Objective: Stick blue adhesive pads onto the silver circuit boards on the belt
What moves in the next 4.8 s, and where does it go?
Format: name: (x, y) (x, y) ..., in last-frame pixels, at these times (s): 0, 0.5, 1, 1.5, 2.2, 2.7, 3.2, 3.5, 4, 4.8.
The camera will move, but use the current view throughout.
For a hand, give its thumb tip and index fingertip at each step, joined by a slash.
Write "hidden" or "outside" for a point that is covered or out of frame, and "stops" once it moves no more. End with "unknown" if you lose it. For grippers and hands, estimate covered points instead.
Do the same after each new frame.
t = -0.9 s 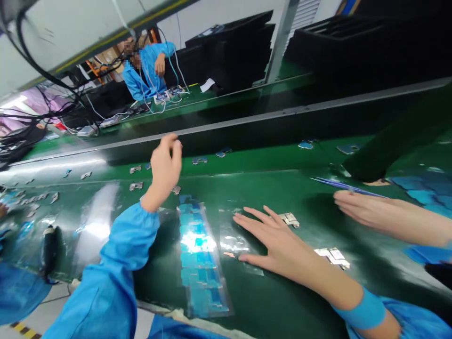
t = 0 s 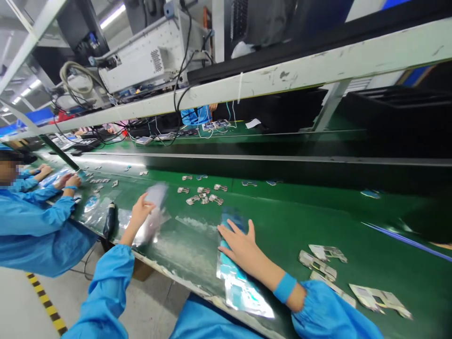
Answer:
clear sheet of blue adhesive pads: (239, 264) (236, 252) (242, 259) (260, 255) (293, 249) (280, 250) stops
empty clear backing sheet: (150, 213) (150, 203) stops
blue adhesive pad: hidden hidden hidden hidden hidden (334, 219) (335, 219) (338, 220) (322, 230) (322, 231)
silver circuit board: (220, 187) (220, 187) (220, 187) (220, 187) (220, 187) (220, 187) (258, 178) (334, 222) (326, 221) (326, 223)
left hand: (159, 203)/(149, 193) (187, 243)/(193, 235) (152, 207)/(143, 199) (272, 250)/(269, 236) (296, 253)/(292, 252) (262, 214)/(263, 206) (259, 185)/(252, 180) (320, 235)/(314, 223) (319, 238)/(316, 225) (321, 238)/(314, 227)
right hand: (220, 238)/(217, 228) (205, 273)/(203, 265) (239, 248)/(235, 233) (276, 252)/(270, 234) (321, 254)/(302, 248) (355, 226)/(351, 230) (359, 222)/(351, 228) (358, 223)/(356, 231) (340, 231)/(343, 240) (339, 231)/(342, 241)

